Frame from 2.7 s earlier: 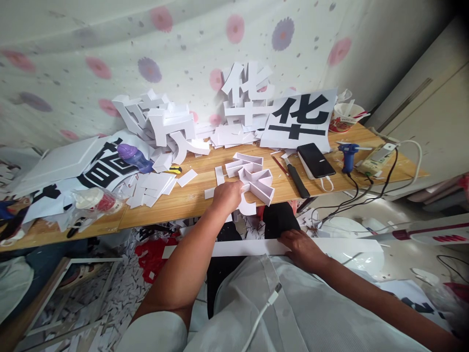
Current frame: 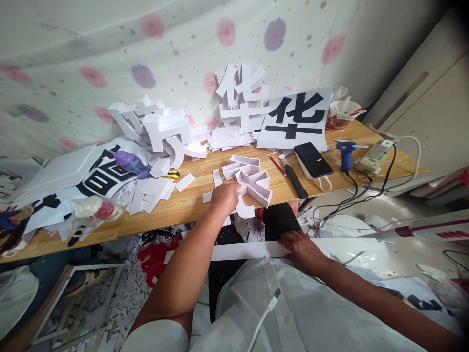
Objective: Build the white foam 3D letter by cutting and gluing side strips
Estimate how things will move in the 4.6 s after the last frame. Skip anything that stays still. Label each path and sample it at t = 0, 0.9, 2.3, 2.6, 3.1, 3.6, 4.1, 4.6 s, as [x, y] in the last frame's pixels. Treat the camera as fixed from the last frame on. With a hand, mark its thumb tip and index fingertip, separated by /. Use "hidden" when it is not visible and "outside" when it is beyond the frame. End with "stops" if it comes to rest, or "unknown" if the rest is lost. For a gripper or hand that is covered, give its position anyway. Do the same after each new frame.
right hand: [290, 254]/[278, 246] [287, 253]/[275, 245] [289, 253]/[275, 241] [289, 254]/[275, 241] [289, 254]/[275, 241] [290, 255]/[275, 240] [289, 256]/[274, 241] [292, 223]/[284, 215]

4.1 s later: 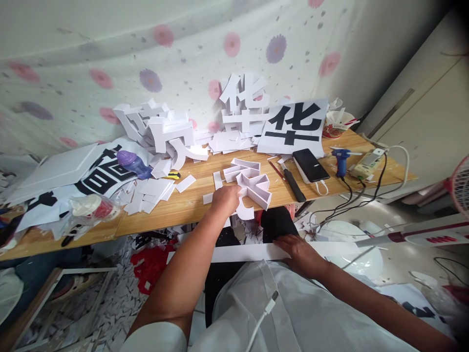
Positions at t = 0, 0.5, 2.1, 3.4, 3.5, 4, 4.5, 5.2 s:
small white foam rectangle: [242, 193] [241, 191] [238, 257] [187, 202] stops
long white foam strip: [265, 251] [265, 251] [265, 251] [258, 258] [260, 257] [266, 255] [266, 253] [274, 250]
left hand: [239, 193]/[239, 195] [237, 194]/[238, 194] [239, 252]/[240, 246] [181, 204]/[179, 200] [179, 205]/[176, 202] [230, 266]/[230, 247] [222, 270]/[221, 251] [166, 276]/[167, 257]
right hand: [287, 259]/[272, 244] [291, 226]/[283, 217] [287, 239]/[278, 233] [269, 257]/[266, 261] [274, 255]/[271, 258] [305, 262]/[295, 242] [325, 265]/[311, 248] [314, 256]/[302, 231]

